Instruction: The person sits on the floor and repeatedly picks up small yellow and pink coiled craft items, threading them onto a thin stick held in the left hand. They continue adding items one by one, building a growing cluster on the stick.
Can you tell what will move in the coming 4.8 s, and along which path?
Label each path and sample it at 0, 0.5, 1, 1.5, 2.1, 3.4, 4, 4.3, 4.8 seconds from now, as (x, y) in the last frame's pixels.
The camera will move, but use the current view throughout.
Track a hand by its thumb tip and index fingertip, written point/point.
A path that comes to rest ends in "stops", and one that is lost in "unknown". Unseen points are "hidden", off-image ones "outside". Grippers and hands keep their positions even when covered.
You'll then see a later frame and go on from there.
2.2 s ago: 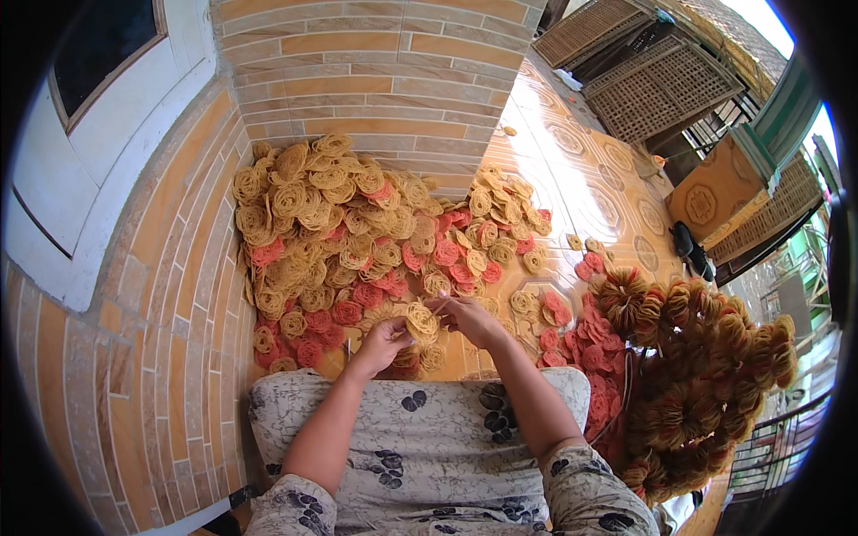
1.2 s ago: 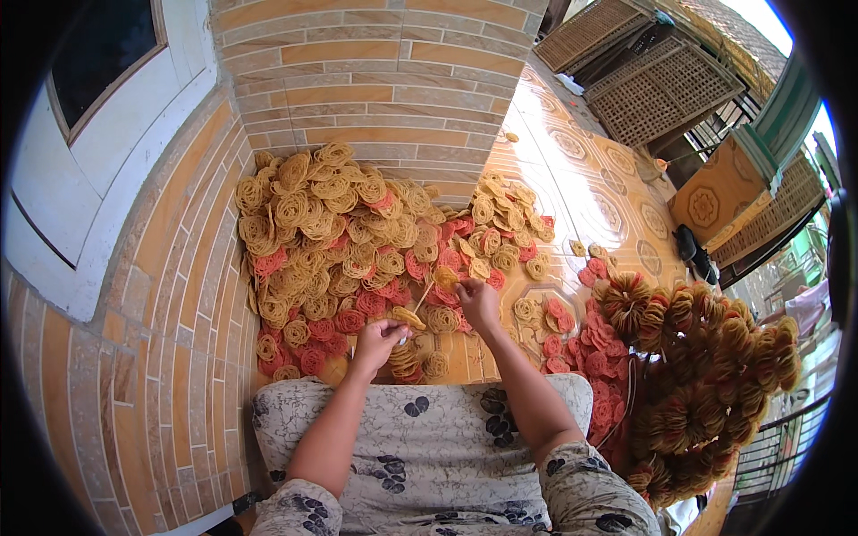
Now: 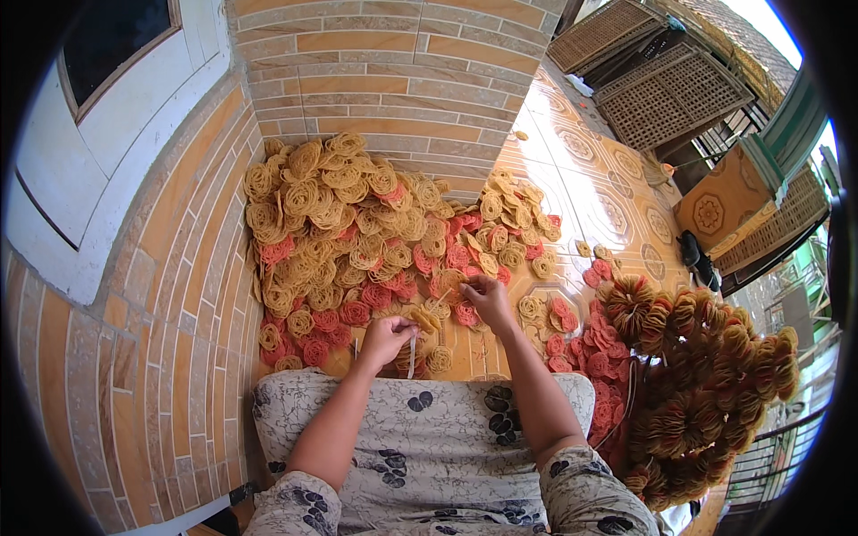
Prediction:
yellow coil: (438, 359) (438, 351) (456, 289) hidden hidden hidden hidden hidden hidden
yellow coil: (492, 312) (492, 312) (489, 311) (486, 310) (444, 309) hidden hidden hidden hidden
yellow coil: hidden hidden hidden hidden hidden (484, 307) (473, 291) (447, 305) hidden
right hand: (462, 286)/(462, 287) (437, 352)/(443, 333) (460, 299)/(462, 297) (481, 311)/(490, 298) (463, 303)/(462, 301) (483, 325)/(493, 308) (488, 284)/(488, 284) (468, 288)/(464, 291) (459, 282)/(466, 276)

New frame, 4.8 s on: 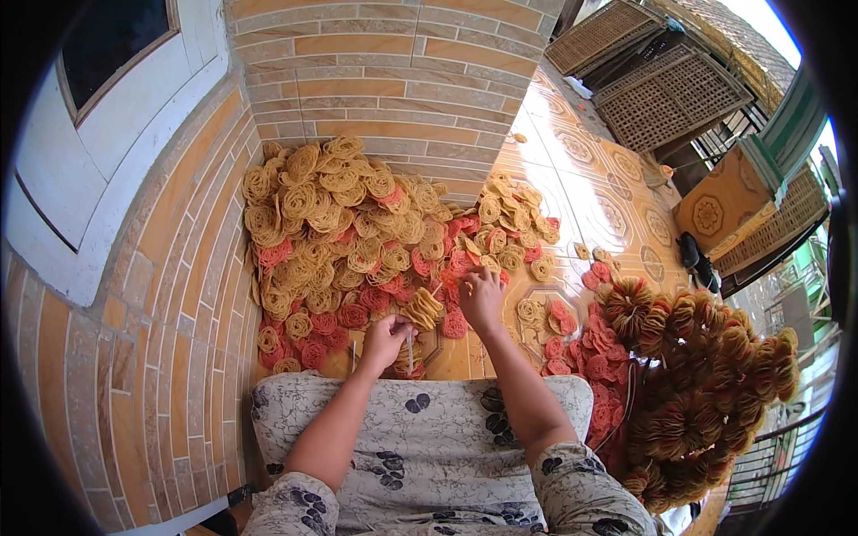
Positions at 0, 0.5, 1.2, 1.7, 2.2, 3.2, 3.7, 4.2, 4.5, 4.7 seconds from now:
thin stick and string with threaded coils: (422, 314) (423, 312) (425, 312) (427, 315) (424, 317) (429, 318) (424, 336) (432, 337) (432, 345) (430, 351)
pink coil: (468, 280) (446, 280) hidden hidden hidden hidden hidden hidden hidden hidden
pink coil: hidden hidden (477, 278) (471, 281) (447, 286) hidden hidden hidden hidden hidden
left hand: (410, 324)/(410, 324) (410, 323)/(411, 323) (412, 324)/(416, 324) (414, 326)/(416, 327) (415, 326)/(416, 327) (415, 325)/(413, 319) (359, 347)/(347, 343) (375, 298)/(373, 287) (443, 342)/(433, 312) (436, 341)/(433, 326)
right hand: (458, 285)/(464, 278) (458, 275)/(457, 280) (479, 289)/(474, 280) (483, 280)/(487, 279) (463, 281)/(464, 279) (454, 283)/(458, 271) (464, 287)/(474, 281) (494, 287)/(504, 287) (469, 289)/(485, 299) (456, 294)/(473, 303)

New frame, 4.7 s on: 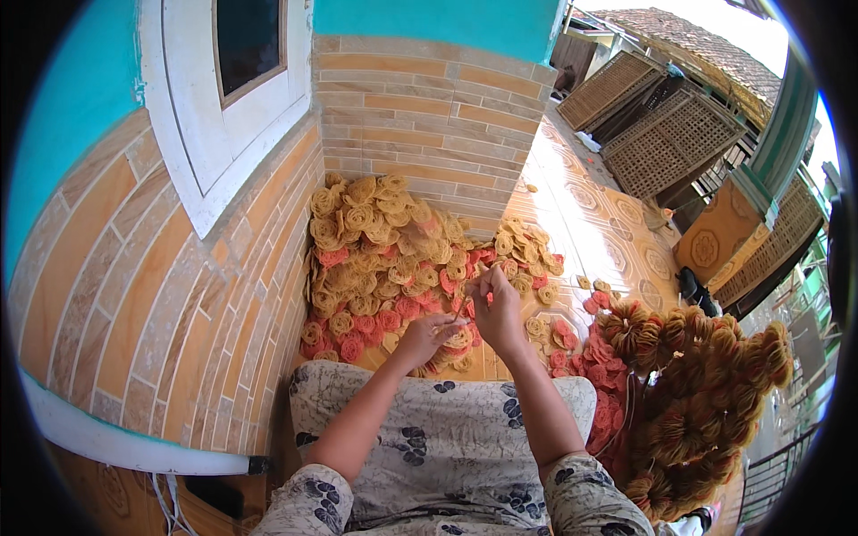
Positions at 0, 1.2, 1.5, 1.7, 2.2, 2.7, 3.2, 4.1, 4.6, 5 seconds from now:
yellow coil: hidden (471, 321) (464, 307) (471, 300) hidden hidden hidden hidden hidden hidden
yellow coil: hidden hidden hidden hidden (492, 334) (484, 309) (480, 309) hidden hidden hidden
left hand: (460, 331)/(457, 322) (447, 333)/(446, 338) (447, 335)/(445, 342) (448, 340)/(445, 345) (451, 339)/(449, 344) stops
right hand: (478, 285)/(490, 290) (467, 329)/(468, 319) (474, 309)/(475, 305) (483, 299)/(482, 300) (492, 334)/(502, 323) (491, 313)/(494, 311) (488, 320)/(490, 318) (496, 311)/(500, 310) (485, 326)/(487, 320) (522, 322)/(530, 321)

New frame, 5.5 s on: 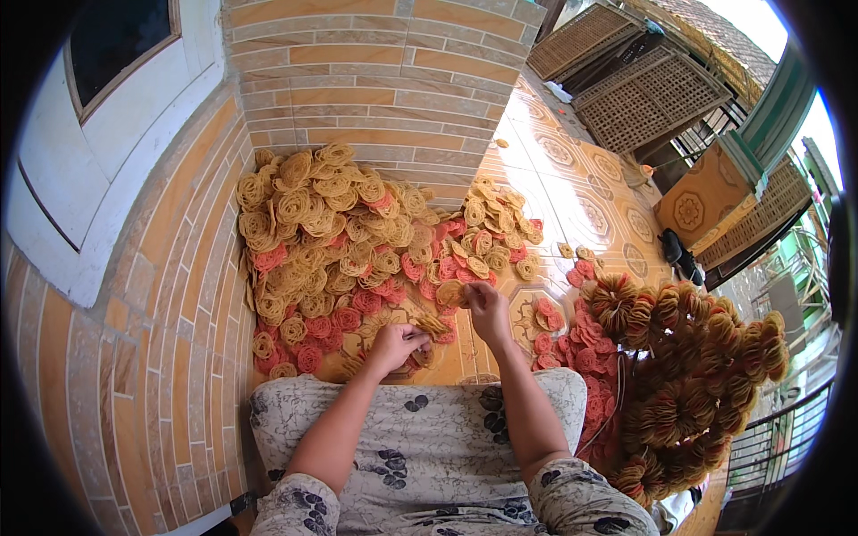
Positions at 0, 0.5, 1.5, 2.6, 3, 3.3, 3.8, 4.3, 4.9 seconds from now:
pink coil: hidden hidden hidden (481, 309) (483, 308) (467, 290) (462, 292) (451, 292) (453, 289)
right hand: (465, 290)/(462, 291) (475, 271)/(475, 262) (467, 283)/(455, 291) (489, 274)/(496, 252) (482, 312)/(494, 303) (471, 300)/(473, 301) (465, 305)/(471, 300) (457, 302)/(465, 294) (459, 300)/(464, 297)

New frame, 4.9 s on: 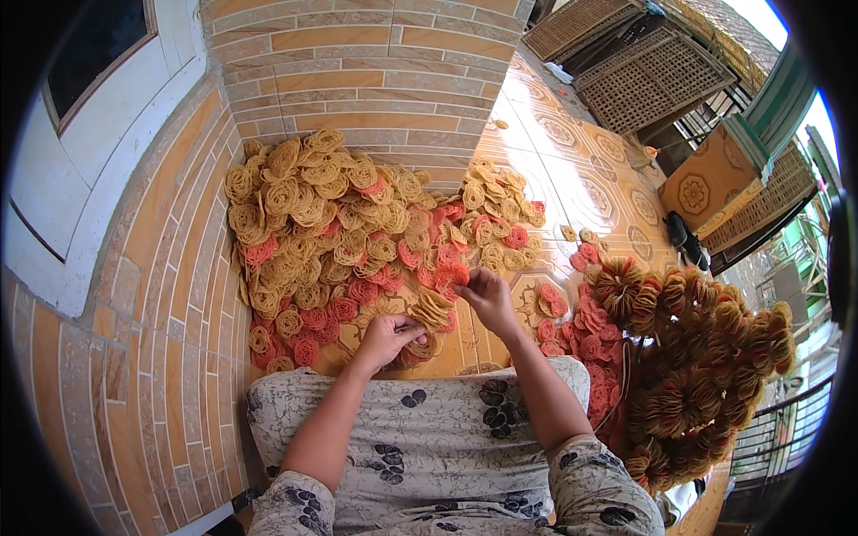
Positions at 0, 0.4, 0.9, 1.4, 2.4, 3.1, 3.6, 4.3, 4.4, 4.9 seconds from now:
thin stick and string with threaded coils: (429, 315) (431, 315) (421, 313) (431, 314) (426, 301) (446, 291) (419, 328) (407, 347) (394, 352) (369, 329)
left hand: (422, 329)/(424, 333) (422, 328)/(425, 331) (411, 324)/(412, 327) (421, 327)/(420, 331) (278, 305)/(289, 303) (303, 303)/(312, 306) (373, 286)/(380, 290) (417, 329)/(416, 328) (406, 337)/(405, 339) (375, 299)/(371, 301)
right hand: (457, 288)/(462, 284) (453, 300)/(454, 291) (453, 289)/(453, 287) (465, 280)/(462, 276) (509, 276)/(515, 271) (541, 234)/(551, 226) (508, 262)/(515, 242) (447, 268)/(449, 253) (432, 245)/(435, 233) (398, 216)/(405, 213)

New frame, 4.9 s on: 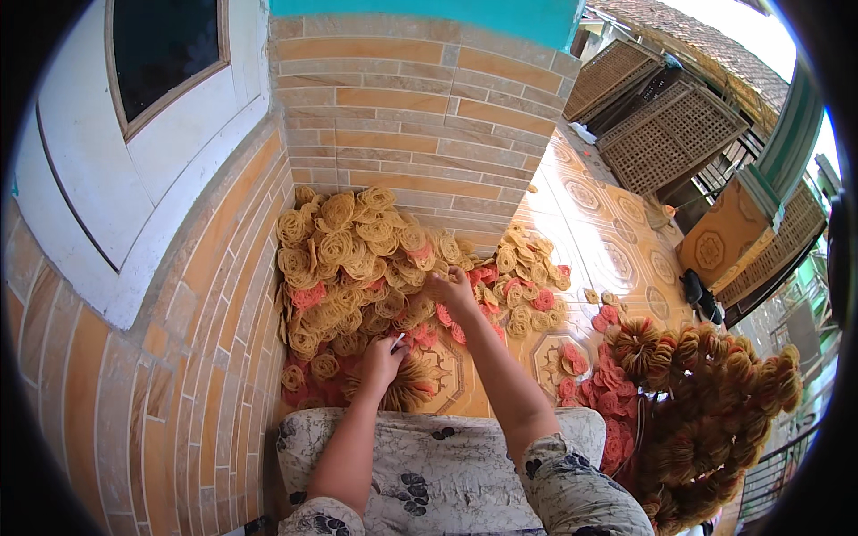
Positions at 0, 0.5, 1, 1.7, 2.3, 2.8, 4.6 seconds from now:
thin stick and string with threaded coils: (401, 378) (432, 400) stops
yellow coil: (436, 285) (498, 343) (471, 349) hidden hidden hidden hidden
left hand: (410, 351)/(405, 352) (458, 387)/(456, 390) (451, 381)/(450, 386) (445, 376)/(446, 380) stops
right hand: (436, 274)/(442, 272) (504, 350)/(506, 332) (485, 342)/(490, 337) (480, 348)/(475, 343) (481, 333)/(481, 333) (476, 339)/(479, 336) (470, 364)/(475, 351)

